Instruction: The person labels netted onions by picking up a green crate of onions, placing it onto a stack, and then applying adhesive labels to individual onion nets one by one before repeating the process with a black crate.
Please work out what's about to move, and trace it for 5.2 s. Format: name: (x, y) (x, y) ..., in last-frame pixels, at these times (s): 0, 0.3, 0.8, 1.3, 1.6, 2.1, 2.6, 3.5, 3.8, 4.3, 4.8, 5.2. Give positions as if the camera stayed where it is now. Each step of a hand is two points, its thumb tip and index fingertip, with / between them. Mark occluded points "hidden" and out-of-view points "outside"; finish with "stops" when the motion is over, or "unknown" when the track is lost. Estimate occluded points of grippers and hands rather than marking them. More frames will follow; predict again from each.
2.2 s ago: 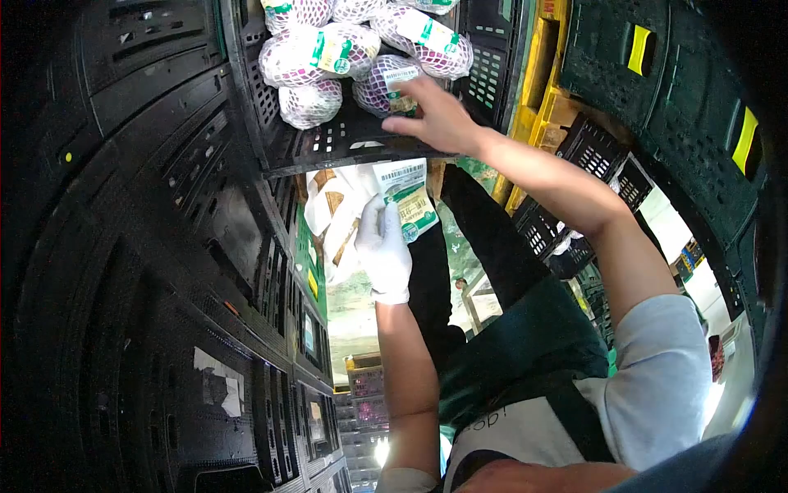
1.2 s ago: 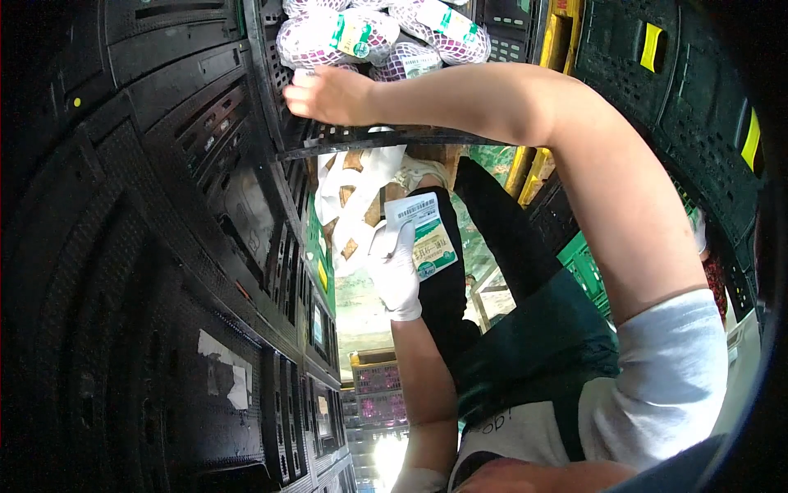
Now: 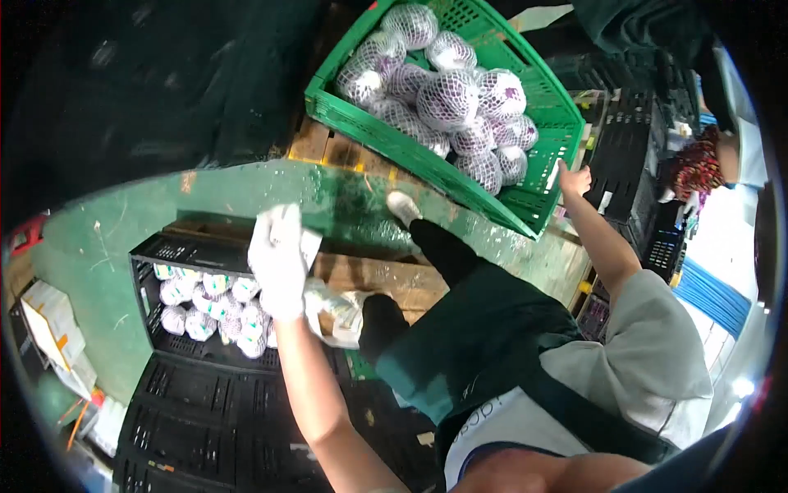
green plastic crate: (446, 117) (461, 104) (450, 148) (398, 275) (338, 328) (286, 289) (266, 280) (207, 304) (217, 292) (224, 296) (225, 304) (225, 304)
strip of adhesive labels: (308, 253) (364, 195) (299, 190) (366, 386) (392, 418) (396, 362) (392, 359) (335, 355) (328, 344) (389, 386) (618, 369) (396, 429)
net of red onions: (448, 101) (462, 91) (452, 150) (397, 268) (312, 340) (247, 316) (228, 314) (204, 339) (201, 325) (219, 347) stops
left hand: (294, 214)/(291, 212) (373, 37)/(346, 19) (355, 137)/(342, 133) (345, 382)/(341, 378) (368, 415)/(365, 414) (376, 360)/(376, 357) (369, 354)/(370, 353) (312, 356)/(314, 354) (311, 347)/(315, 343) (381, 390)/(379, 390) (582, 387)/(582, 380) (392, 440)/(383, 435)
right hand: (558, 161)/(586, 164) (559, 170)/(558, 175) (560, 155)/(562, 169) (498, 135)/(509, 144) (339, 167)/(346, 159) (178, 215)/(189, 181) (162, 224)/(170, 198) (101, 300)/(79, 307) (148, 237)/(136, 204) (185, 278)/(145, 258) (298, 388)/(283, 393) (398, 427)/(387, 423)

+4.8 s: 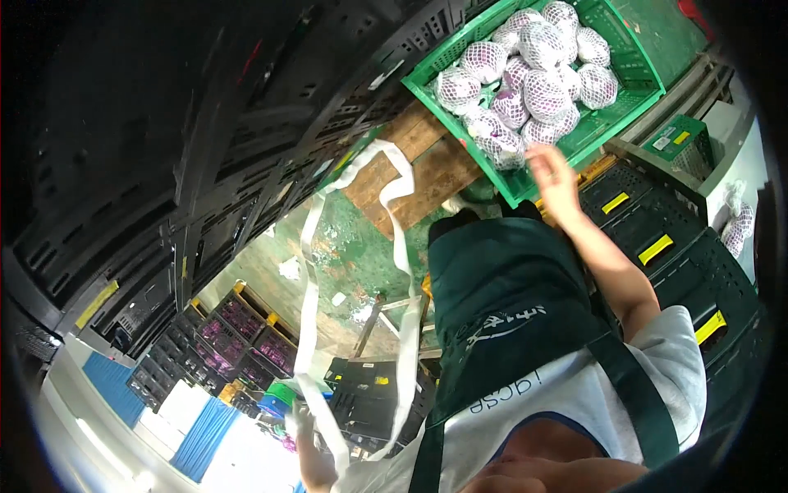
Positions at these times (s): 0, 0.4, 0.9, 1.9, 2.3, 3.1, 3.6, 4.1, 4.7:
strip of adhesive labels: (323, 419) (420, 208) (458, 212) (564, 108) (585, 101) (576, 83) (566, 86) (539, 82) (543, 89)
net of red onions: (545, 94) (545, 94) (545, 94) (545, 94) (545, 94) (545, 94) (545, 94) (540, 46) (540, 44)
left hand: (302, 381)/(302, 379) (406, 198)/(409, 187) (453, 201)/(433, 209) (564, 92)/(562, 93) (584, 88)/(576, 86) (574, 61)/(569, 56) (572, 81)/(567, 77) (544, 78)/(542, 71) (506, 41)/(535, 65)
right hand: (533, 166)/(533, 148) (428, 215)/(425, 200) (467, 213)/(470, 205) (575, 84)/(575, 81) (598, 48)/(599, 42) (578, 69)/(573, 65) (579, 13)/(581, 9) (557, 32)/(556, 24) (545, 73)/(546, 65)

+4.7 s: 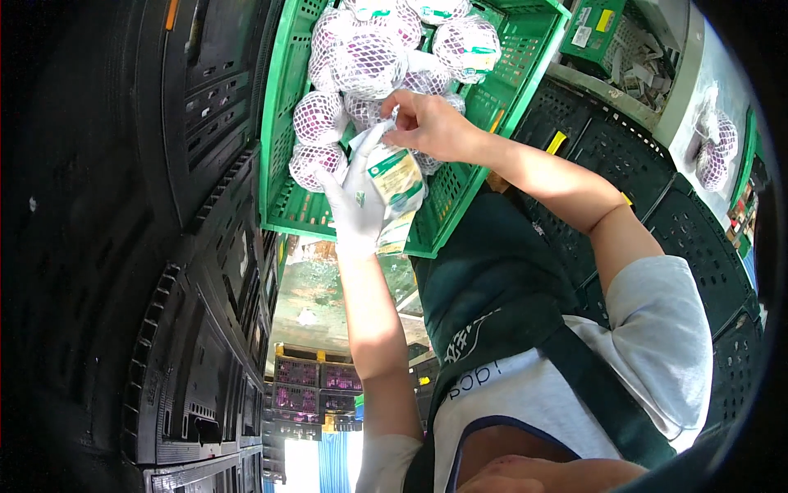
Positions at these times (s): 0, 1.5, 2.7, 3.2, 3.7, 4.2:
strip of adhesive labels: (394, 175) (373, 228) (387, 229) (379, 222) (393, 191) (393, 236)
green and white label: hidden hidden hidden (379, 217) (370, 99) (381, 64)
left hand: (309, 168)/(370, 130) (358, 197)/(349, 166) (339, 187)/(377, 177) (356, 200)/(361, 203) (384, 225)/(353, 205) (390, 231)/(384, 217)
right hand: (388, 139)/(384, 118) (381, 205)/(369, 198) (362, 199)/(339, 183) (388, 203)/(387, 194) (375, 70)/(376, 69) (381, 38)/(393, 23)

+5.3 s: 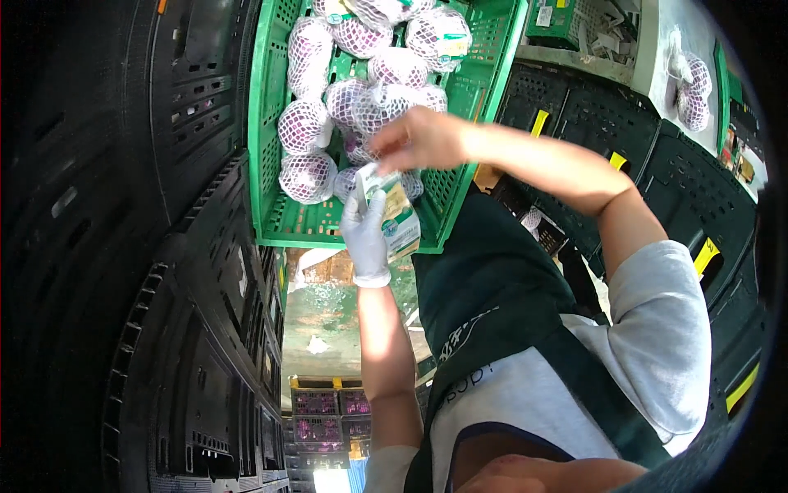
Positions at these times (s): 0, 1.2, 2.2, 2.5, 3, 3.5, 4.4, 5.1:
strip of adhesive labels: (392, 216) (355, 236) (393, 239) (413, 235) (409, 215) (374, 220) (402, 252) (396, 267)
net of red onions: (388, 111) (388, 111) (388, 111) (388, 111) (393, 113) (354, 143) (342, 160) (342, 160)
green and white label: (384, 195) (308, 55) (301, 60) stops
green and white label: hidden hidden (400, 242) (413, 196) (451, 61) (396, 78) (404, 81) (404, 81)
left hand: (381, 193)/(367, 175) (316, 219)/(316, 219) (376, 229)/(374, 235) (430, 226)/(401, 195) (416, 139)/(417, 131) (354, 179)/(356, 163) (429, 251)/(379, 209) (384, 255)/(386, 251)
right hand: (380, 161)/(372, 134) (299, 73)/(298, 43) (402, 236)/(399, 228) (433, 158)/(431, 149) (464, 41)/(464, 33) (400, 77)/(389, 41) (419, 241)/(414, 234) (399, 249)/(393, 237)

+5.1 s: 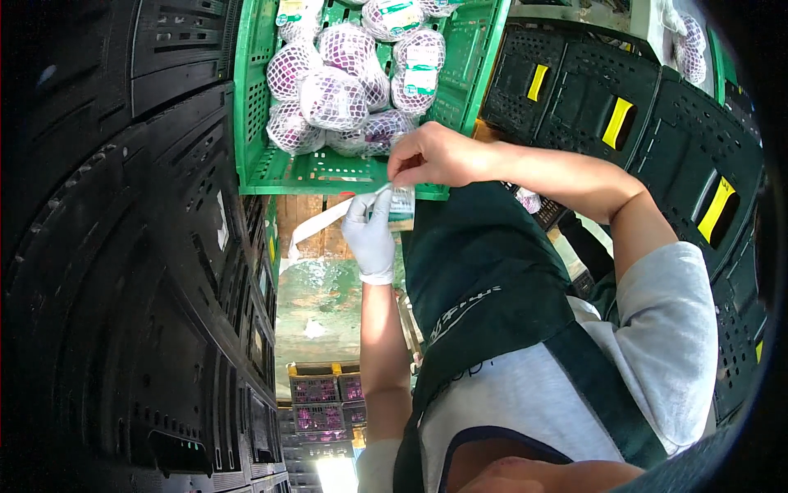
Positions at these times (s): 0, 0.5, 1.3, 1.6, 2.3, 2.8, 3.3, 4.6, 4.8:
strip of adhesive labels: (399, 207) (384, 204) (380, 215) (385, 206) (377, 188) (387, 208) (421, 246) (353, 206) (345, 207)
net of red onions: (334, 99) (334, 99) (328, 102) (358, 76) (442, 28) stops
green and white label: hidden (383, 198) (321, 105) (361, 77) (455, 28) stops
green and white label: hidden hidden hidden hidden hidden (387, 203) (359, 65) stops
left hand: (383, 196)/(385, 192) (366, 186)/(372, 198) (384, 228)/(374, 211) (385, 212)/(373, 193) (376, 186)/(369, 186) (369, 189)/(371, 199) (409, 245)/(405, 241) (347, 210)/(340, 199) (333, 211)/(333, 206)
right hand: (402, 183)/(394, 172) (395, 189)/(390, 182) (326, 135)/(305, 91) (364, 94)/(362, 39) (399, 191)/(397, 182) (397, 189)/(394, 182) (362, 68)/(356, 38) (299, 96)/(287, 69) (335, 191)/(334, 183)

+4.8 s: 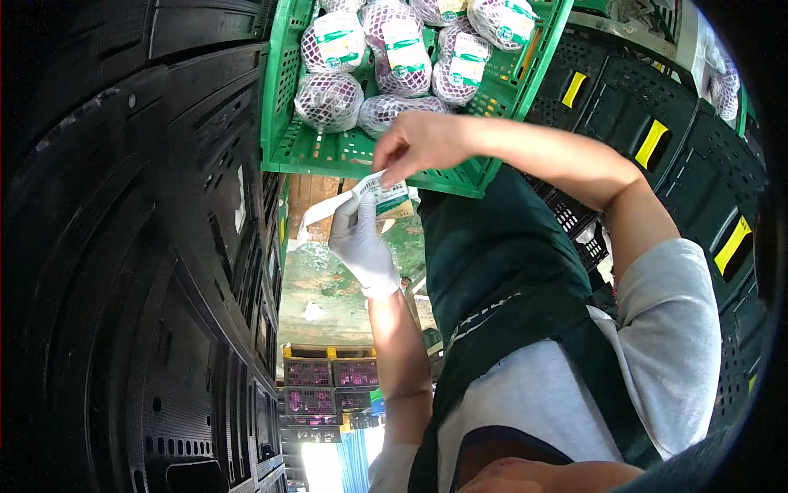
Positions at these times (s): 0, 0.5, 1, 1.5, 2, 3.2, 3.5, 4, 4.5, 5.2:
strip of adhesive labels: (384, 195) (395, 224) (380, 231) (404, 196) (421, 210) (440, 198) (444, 192) (434, 166) (431, 199) (472, 239)
net of red onions: hidden hidden hidden hidden hidden outside outside outside outside (499, 7)
net of red onions: (502, 20) (502, 20) (502, 20) (502, 20) (502, 20) (499, 9) (484, 22) (360, 70) (368, 83) (368, 83)
green and white label: (384, 192) (323, 95) (333, 105) (333, 105) (333, 105) (333, 105) (333, 105) (333, 105) hidden hidden
green and white label: hidden hidden hidden (405, 202) (418, 206) (427, 114) (427, 114) (427, 114) (427, 114) hidden
left hand: (370, 197)/(369, 192) (407, 245)/(400, 239) (389, 238)/(373, 219) (393, 209)/(391, 204) (407, 209)/(399, 221) (427, 194)/(424, 172) (434, 185)/(429, 164) (411, 104)/(365, 91) (412, 158)/(409, 142) (483, 213)/(485, 193)
right hand: (377, 176)/(374, 166) (325, 105)/(310, 74) (374, 196)/(363, 193) (414, 186)/(399, 150) (431, 203)/(432, 201) (481, 27)/outside (474, 35)/outside outside outside (527, 174)/(533, 160)

